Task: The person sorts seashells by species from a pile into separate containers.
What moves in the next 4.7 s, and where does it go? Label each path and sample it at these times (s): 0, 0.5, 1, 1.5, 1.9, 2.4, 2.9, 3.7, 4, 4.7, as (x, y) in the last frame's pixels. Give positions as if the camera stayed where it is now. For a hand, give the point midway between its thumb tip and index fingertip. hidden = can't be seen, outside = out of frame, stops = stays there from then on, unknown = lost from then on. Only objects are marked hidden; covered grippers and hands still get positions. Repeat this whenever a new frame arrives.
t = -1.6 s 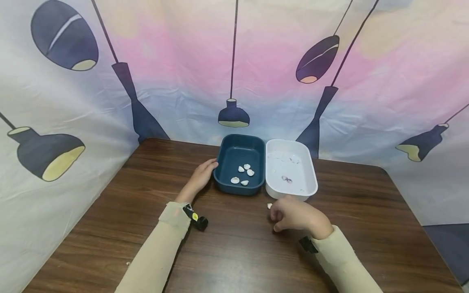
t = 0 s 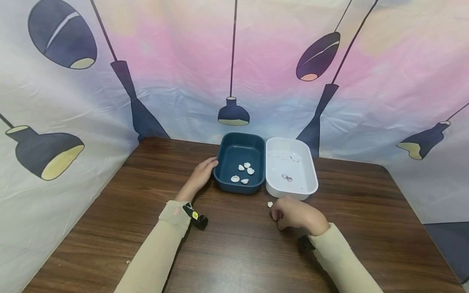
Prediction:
brown patterned seashell: (279, 215) (280, 212) (282, 210) (289, 195) (291, 182) (292, 175) hidden hidden hidden (293, 181)
right hand: (275, 225) (273, 222) (274, 218) (278, 202) (280, 191) (283, 183) (280, 178) (272, 187) (270, 191) (259, 205)

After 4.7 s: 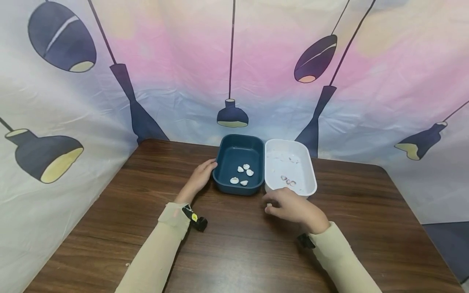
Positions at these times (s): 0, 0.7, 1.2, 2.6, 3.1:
small white seashell: (269, 205) hidden hidden (286, 185) (290, 174)
right hand: (258, 207) (260, 213) (260, 213) (276, 191) (280, 181)

